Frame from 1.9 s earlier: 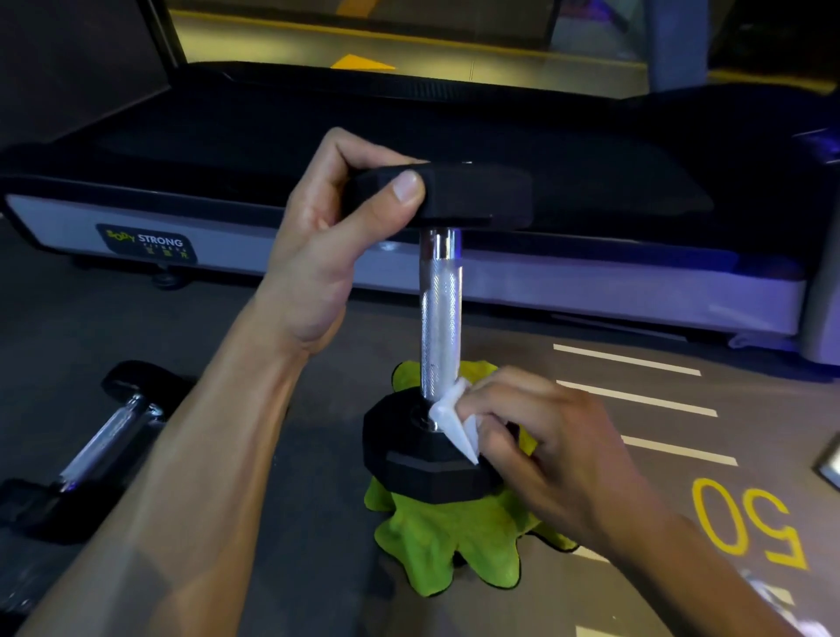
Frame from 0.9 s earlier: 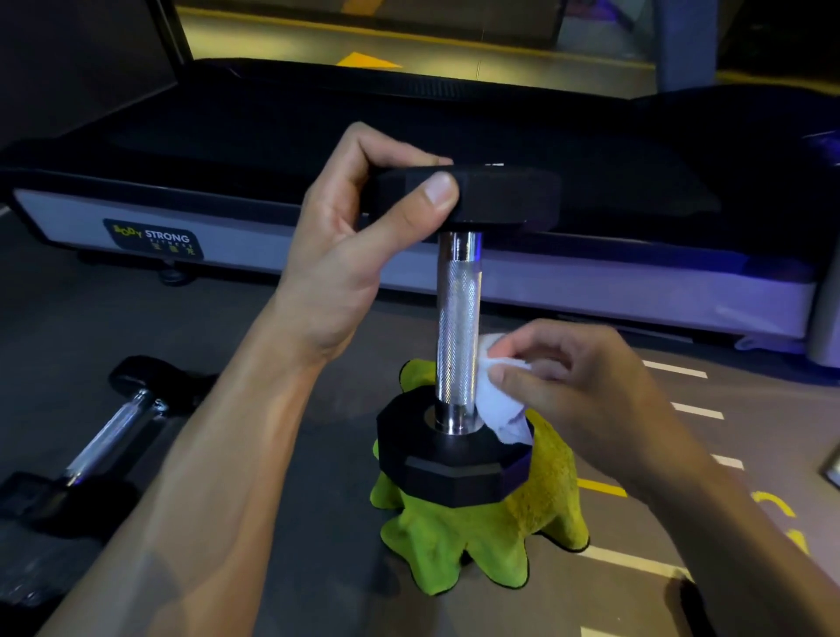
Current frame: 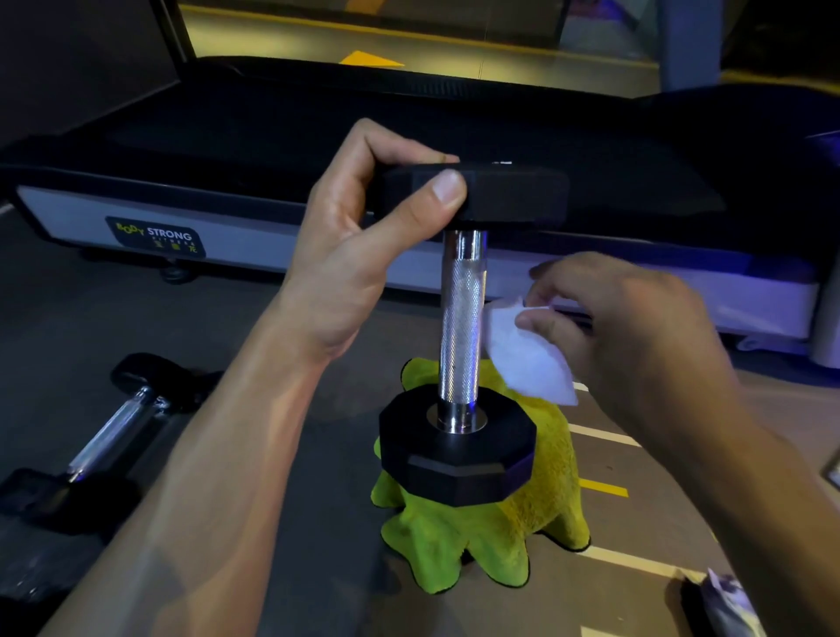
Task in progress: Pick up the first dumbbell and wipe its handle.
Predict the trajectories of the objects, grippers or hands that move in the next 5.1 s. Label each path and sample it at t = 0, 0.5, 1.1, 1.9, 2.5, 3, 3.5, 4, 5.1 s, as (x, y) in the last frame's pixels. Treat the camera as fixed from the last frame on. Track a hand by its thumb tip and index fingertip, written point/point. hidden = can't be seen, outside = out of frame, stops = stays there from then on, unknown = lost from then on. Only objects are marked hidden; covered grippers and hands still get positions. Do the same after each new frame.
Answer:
black dumbbell with faceted heads: (462, 326) (464, 327) (472, 329) (464, 327) (482, 332) (469, 337) (469, 330) (500, 332) (509, 334)
white wet wipe: (525, 351) (497, 378) (457, 399) (444, 390) (478, 378) (475, 370) (458, 340) (506, 304) (482, 311)
left hand: (449, 185)/(432, 171) (451, 181)/(434, 171) (456, 190)/(443, 171) (458, 183)/(438, 171) (484, 188)/(458, 172) (473, 195)/(448, 174) (482, 188)/(453, 171) (537, 185)/(497, 174) (535, 200)/(502, 179)
right hand: (527, 313)/(541, 310) (501, 296)/(476, 355) (457, 280)/(432, 345) (427, 383)/(444, 372) (487, 309)/(451, 354) (474, 296)/(433, 332) (474, 319)/(461, 266) (524, 255)/(467, 316) (488, 246)/(472, 293)

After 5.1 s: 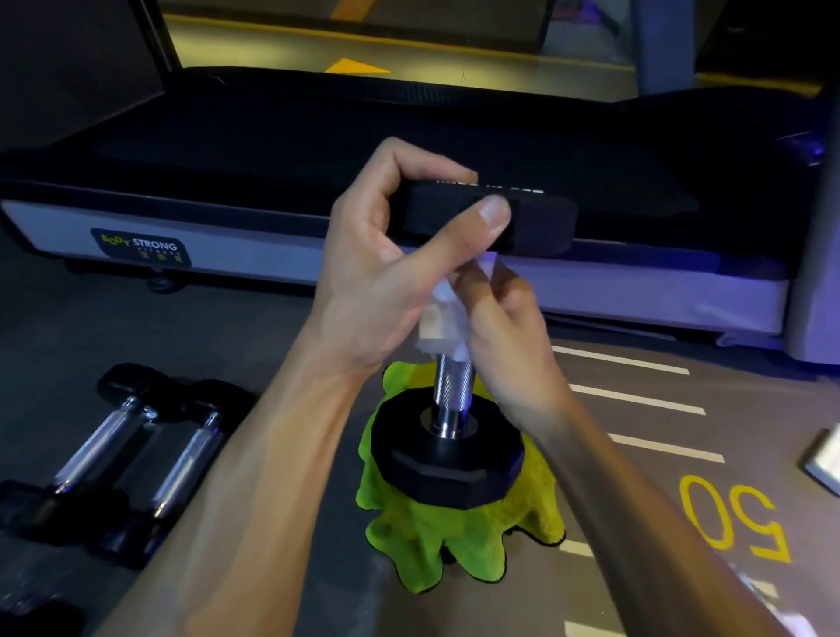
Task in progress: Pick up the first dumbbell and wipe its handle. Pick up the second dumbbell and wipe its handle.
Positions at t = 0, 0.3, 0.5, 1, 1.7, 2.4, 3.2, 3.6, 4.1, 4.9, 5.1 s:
black dumbbell with faceted heads: (461, 339) (434, 340) (420, 342) (322, 352) (229, 459) (295, 497) stops
black dumbbell with round heads: (186, 468) (186, 468) (186, 468) (186, 468) (186, 468) (183, 467) (184, 389) (401, 281) (488, 349) (472, 342) (473, 343)
white wet wipe: (448, 317) (428, 397) (437, 398) (455, 405) (292, 548) (282, 515) (325, 425) (557, 404) (509, 376) (548, 383) (478, 400)
left hand: (486, 212)/(459, 192) (425, 212)/(400, 181) (439, 319)/(420, 288) (336, 309)/(355, 340) (284, 468)/(265, 492) (211, 433)/(195, 458) (209, 348)/(214, 367) (382, 210)/(413, 218) (479, 297)/(477, 299) (474, 262)/(425, 156) (479, 265)/(430, 158)
right hand: (452, 255)/(437, 299) (417, 408)/(408, 366) (417, 399)/(401, 383) (461, 411)/(441, 381) (298, 525)/(285, 512) (288, 493)/(288, 489) (343, 412)/(333, 436) (566, 411)/(540, 414) (522, 380)/(509, 384) (578, 389)/(543, 363) (493, 389)/(485, 381)

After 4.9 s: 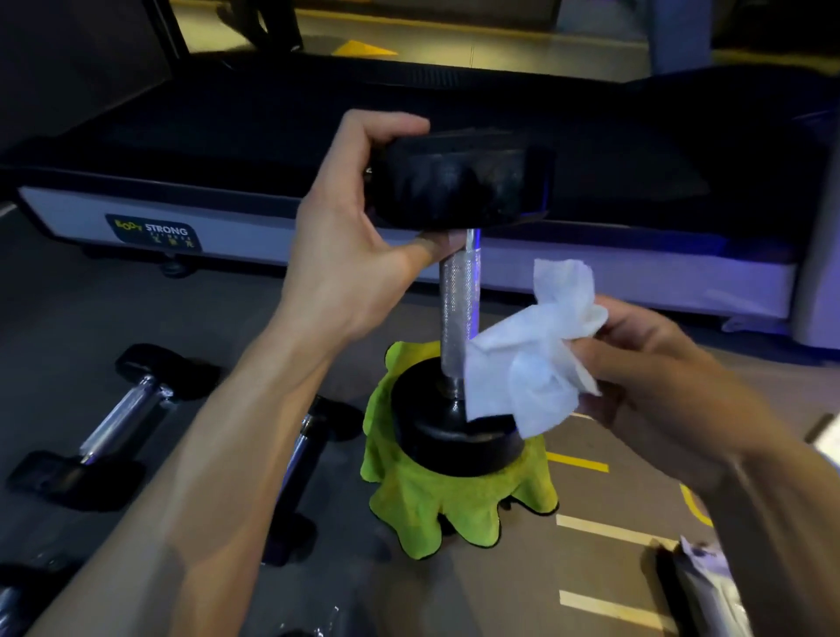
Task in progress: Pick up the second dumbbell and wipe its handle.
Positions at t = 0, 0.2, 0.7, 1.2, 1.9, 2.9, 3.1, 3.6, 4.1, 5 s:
black dumbbell with round heads: (459, 310) (460, 311) (457, 310) (456, 306) (458, 306) (455, 300) (453, 291) (452, 288) (455, 285) (460, 298)
white wet wipe: (534, 352) (472, 373) (462, 404) (458, 394) (445, 392) (445, 285) (443, 354) (449, 253) (445, 280) (416, 389)
left hand: (468, 239)/(420, 136) (472, 242)/(425, 138) (474, 242)/(428, 138) (470, 238)/(424, 140) (472, 242)/(428, 141) (459, 232)/(419, 136) (441, 234)/(429, 138) (420, 199)/(431, 132) (420, 197)/(427, 133) (478, 169)/(424, 136)
right hand: (560, 356)/(531, 334) (487, 362)/(478, 354) (488, 394)/(449, 394) (486, 389)/(455, 388) (478, 393)/(444, 391) (486, 297)/(450, 273) (479, 397)/(436, 359) (473, 319)/(455, 254) (453, 338)/(445, 276) (403, 399)/(419, 418)

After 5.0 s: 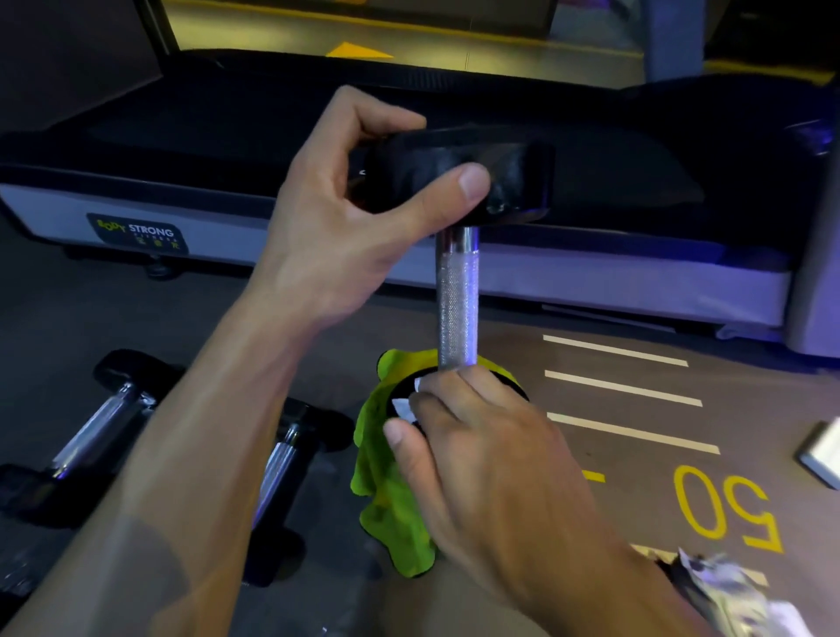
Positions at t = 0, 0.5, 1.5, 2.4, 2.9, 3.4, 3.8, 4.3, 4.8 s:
black dumbbell with round heads: (458, 313) (455, 321) (460, 317) (447, 307) (441, 303) (429, 308) (414, 321) (420, 323) (426, 325)
white wet wipe: (408, 405) (474, 416) (461, 315) (445, 357) (438, 376) (426, 389) (412, 311) (429, 288) (418, 296)
left hand: (477, 171)/(419, 135) (454, 188)/(418, 144) (460, 181)/(431, 134) (439, 168)/(411, 136) (464, 159)/(384, 139) (429, 175)/(363, 149) (385, 193)/(344, 155) (388, 192)/(354, 148) (397, 190)/(364, 148)
right hand: (395, 417)/(412, 435) (507, 409)/(472, 414) (485, 344)/(459, 312) (446, 426)/(443, 356) (415, 435)/(427, 412) (458, 404)/(436, 407) (422, 333)/(426, 323) (443, 312)/(442, 306) (442, 362)/(433, 293)

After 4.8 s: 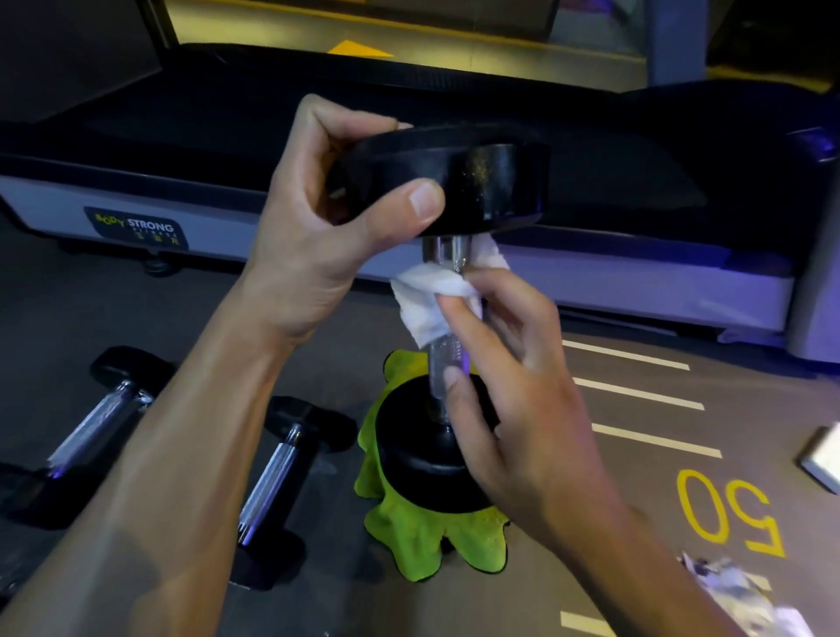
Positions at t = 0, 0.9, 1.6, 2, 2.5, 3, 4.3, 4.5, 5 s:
black dumbbell with round heads: (449, 324) (483, 332) (492, 337) (481, 337) (480, 335) (465, 326) (447, 328) (435, 327) (434, 330)
white wet wipe: (437, 296) (479, 292) (437, 416) (493, 399) (490, 401) (476, 335) (468, 282) (468, 264) (448, 415)
left hand: (425, 184)/(389, 141) (522, 193)/(457, 139) (586, 197)/(462, 137) (545, 191)/(463, 130) (533, 191)/(465, 132) (487, 176)/(432, 130) (438, 175)/(403, 127) (426, 169)/(387, 129) (416, 173)/(403, 137)
right hand: (461, 363)/(453, 292) (499, 363)/(504, 276) (458, 448)/(427, 410) (503, 408)/(481, 410) (485, 414)/(477, 418) (472, 400)/(464, 327) (473, 291)/(470, 260) (469, 276)/(442, 274) (478, 449)/(436, 423)

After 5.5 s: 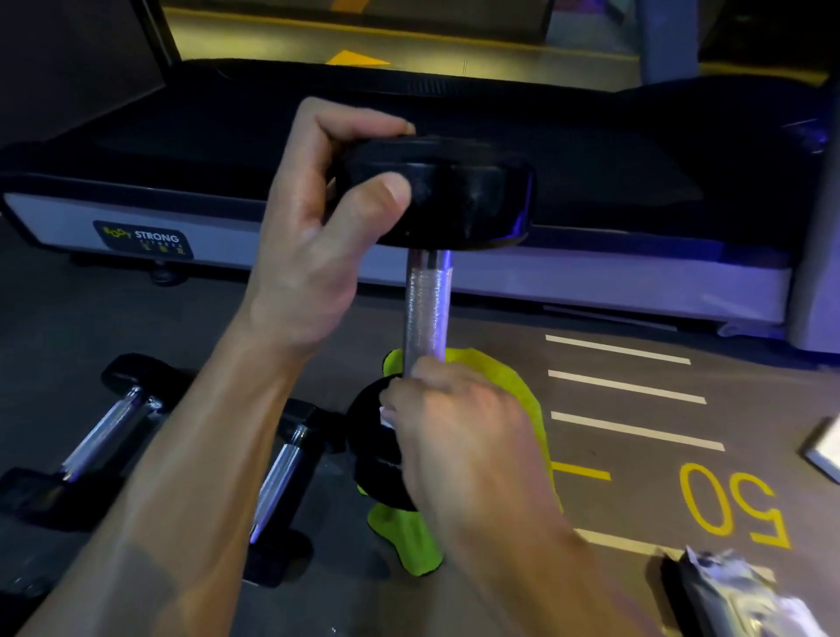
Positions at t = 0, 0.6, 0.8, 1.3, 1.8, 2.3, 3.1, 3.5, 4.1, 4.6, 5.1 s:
black dumbbell with round heads: (427, 326) (424, 331) (420, 329) (422, 330) (420, 325) (417, 324) (417, 325) (411, 314) (417, 316) stops
white wet wipe: (388, 412) (449, 367) (437, 381) (446, 328) (446, 282) (424, 274) (440, 330) (509, 317) (522, 315) (485, 343) (446, 393)
left hand: (403, 179)/(401, 136) (393, 188)/(392, 140) (390, 184)/(386, 138) (397, 180)/(388, 139) (395, 175)/(387, 132) (389, 171)/(381, 131) (394, 176)/(383, 137) (378, 167)/(366, 137) (396, 165)/(381, 135) (401, 168)/(386, 137) (403, 170)/(388, 141)
right hand: (395, 457)/(405, 455) (452, 357)/(452, 362) (440, 381)/(445, 396) (468, 345)/(425, 324) (435, 297)/(442, 291) (436, 295)/(452, 269) (439, 327)/(404, 353) (506, 300)/(503, 338) (505, 260)/(543, 322) (544, 301)/(488, 297) (421, 386)/(438, 323)

